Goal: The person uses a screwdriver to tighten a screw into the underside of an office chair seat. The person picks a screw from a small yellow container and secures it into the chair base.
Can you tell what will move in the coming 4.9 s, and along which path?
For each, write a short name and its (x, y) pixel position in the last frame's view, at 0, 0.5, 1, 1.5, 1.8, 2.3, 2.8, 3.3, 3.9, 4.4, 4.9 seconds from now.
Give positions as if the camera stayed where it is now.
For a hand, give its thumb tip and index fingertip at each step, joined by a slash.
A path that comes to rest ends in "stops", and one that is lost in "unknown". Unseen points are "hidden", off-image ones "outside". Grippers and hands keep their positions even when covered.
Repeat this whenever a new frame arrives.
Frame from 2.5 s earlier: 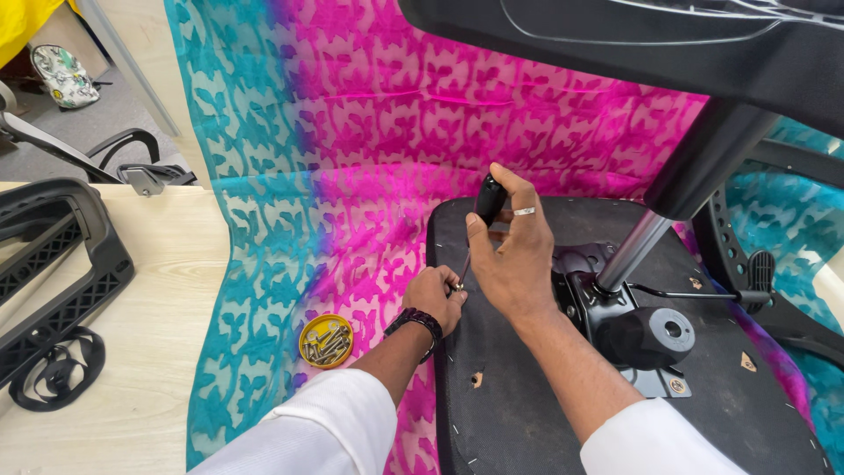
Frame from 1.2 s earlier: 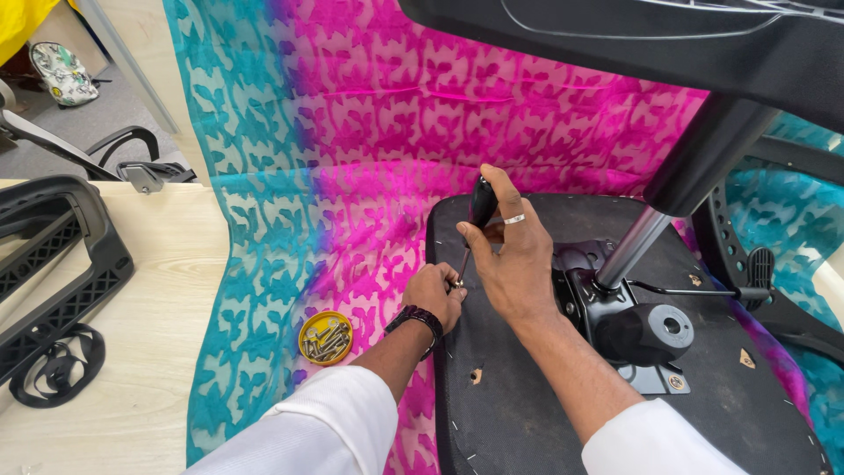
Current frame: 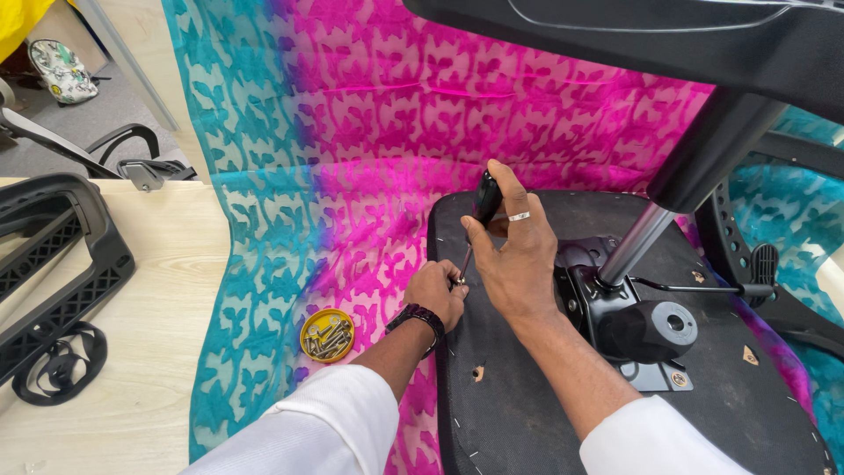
right hand: (469, 221)/(493, 163) (477, 208)/(501, 160) (482, 203)/(502, 162) (474, 205)/(497, 166) (472, 209)/(498, 169) (487, 199)/(500, 159) (487, 199)/(511, 163) (483, 200)/(513, 159) (491, 206)/(517, 161) stops

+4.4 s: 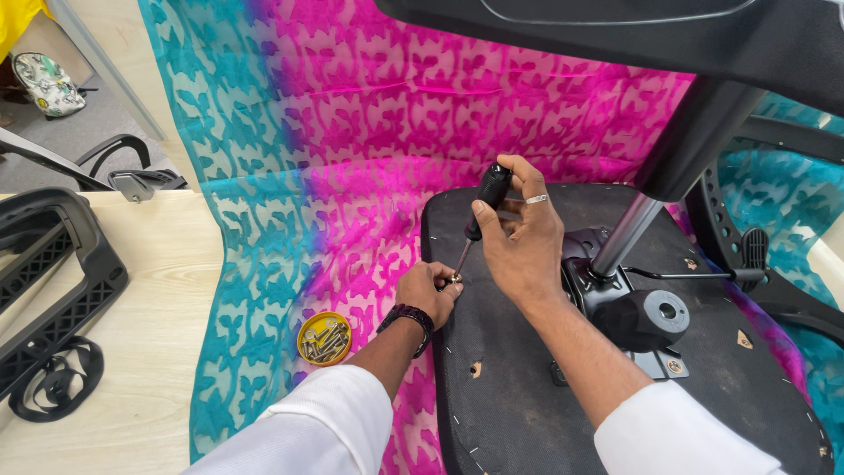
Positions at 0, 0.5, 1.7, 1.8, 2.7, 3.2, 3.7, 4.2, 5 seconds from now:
black-handled screwdriver: (483, 208) (482, 210) (470, 215) (470, 216) (473, 214) (471, 212) (475, 212) (473, 212) (490, 227)
right hand: (478, 205)/(502, 160) (479, 202)/(502, 162) (466, 205)/(479, 169) (461, 205)/(479, 172) (464, 202)/(483, 168) (466, 203)/(481, 165) (471, 202)/(489, 165) (469, 201)/(486, 170) (481, 197)/(495, 166)

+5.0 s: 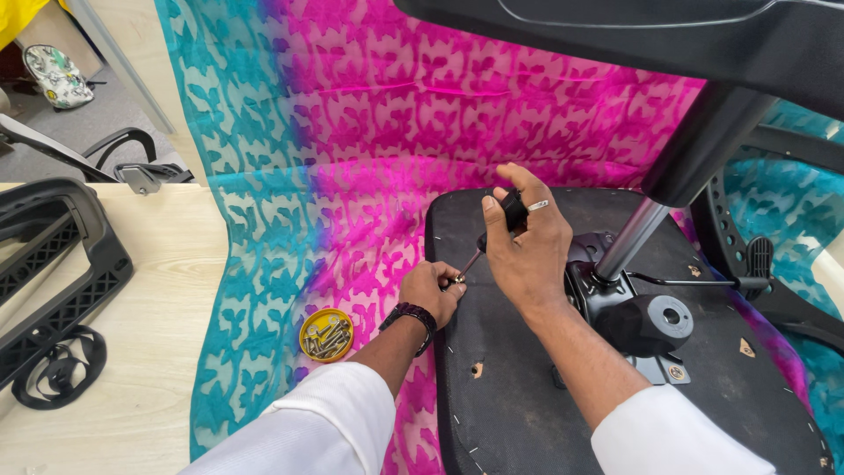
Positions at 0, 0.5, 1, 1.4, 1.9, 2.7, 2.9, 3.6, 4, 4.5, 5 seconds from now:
black-handled screwdriver: (497, 228) (486, 219) (482, 218) (482, 213) (478, 210) (472, 209) (473, 210) (477, 214) stops
right hand: (489, 198)/(503, 167) (469, 205)/(489, 158) (461, 206)/(485, 161) (476, 199)/(492, 160) (472, 198)/(487, 161) (466, 198)/(480, 157) (461, 200)/(481, 160) (470, 199)/(488, 164) (472, 202)/(493, 162) (472, 202)/(489, 163) (479, 194)/(496, 163)

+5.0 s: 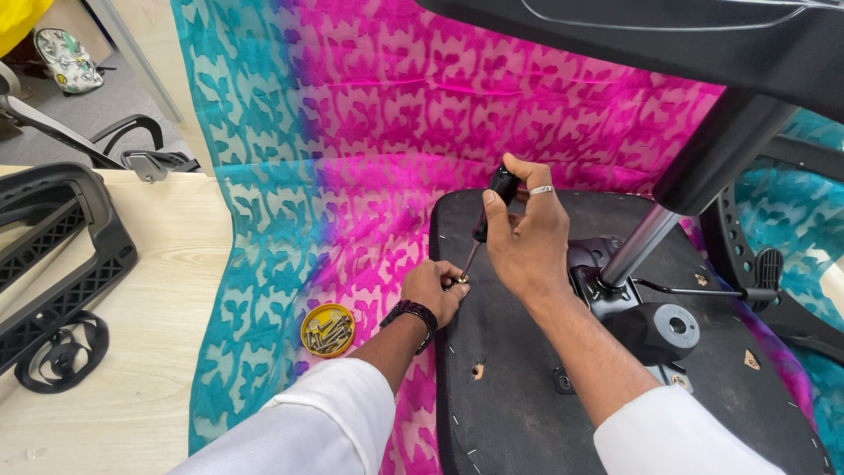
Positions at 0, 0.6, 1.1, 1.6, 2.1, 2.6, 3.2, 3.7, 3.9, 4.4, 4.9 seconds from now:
right hand: (489, 193)/(508, 162) (473, 195)/(489, 162) (472, 197)/(486, 162) (478, 198)/(492, 161) (466, 201)/(484, 165) (472, 204)/(484, 167) (472, 205)/(493, 167) (470, 208)/(494, 172) (476, 201)/(496, 167) (479, 202)/(499, 167) (468, 205)/(497, 174)

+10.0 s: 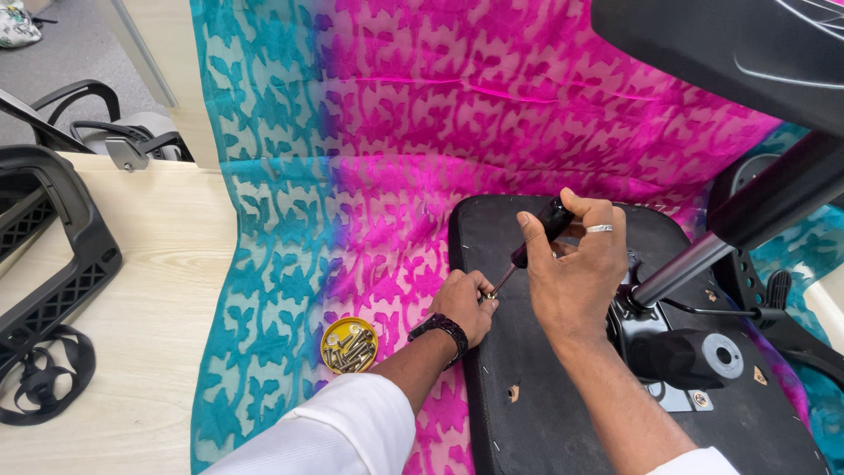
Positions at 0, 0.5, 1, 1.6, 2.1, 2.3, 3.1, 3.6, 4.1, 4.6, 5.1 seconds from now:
right hand: (526, 218)/(562, 202) (532, 218)/(563, 200) (535, 216)/(574, 193) (532, 217)/(567, 190) (531, 226)/(571, 204) (534, 229)/(572, 203) (535, 217)/(567, 194) (529, 212)/(553, 187) (534, 219)/(560, 196) stops

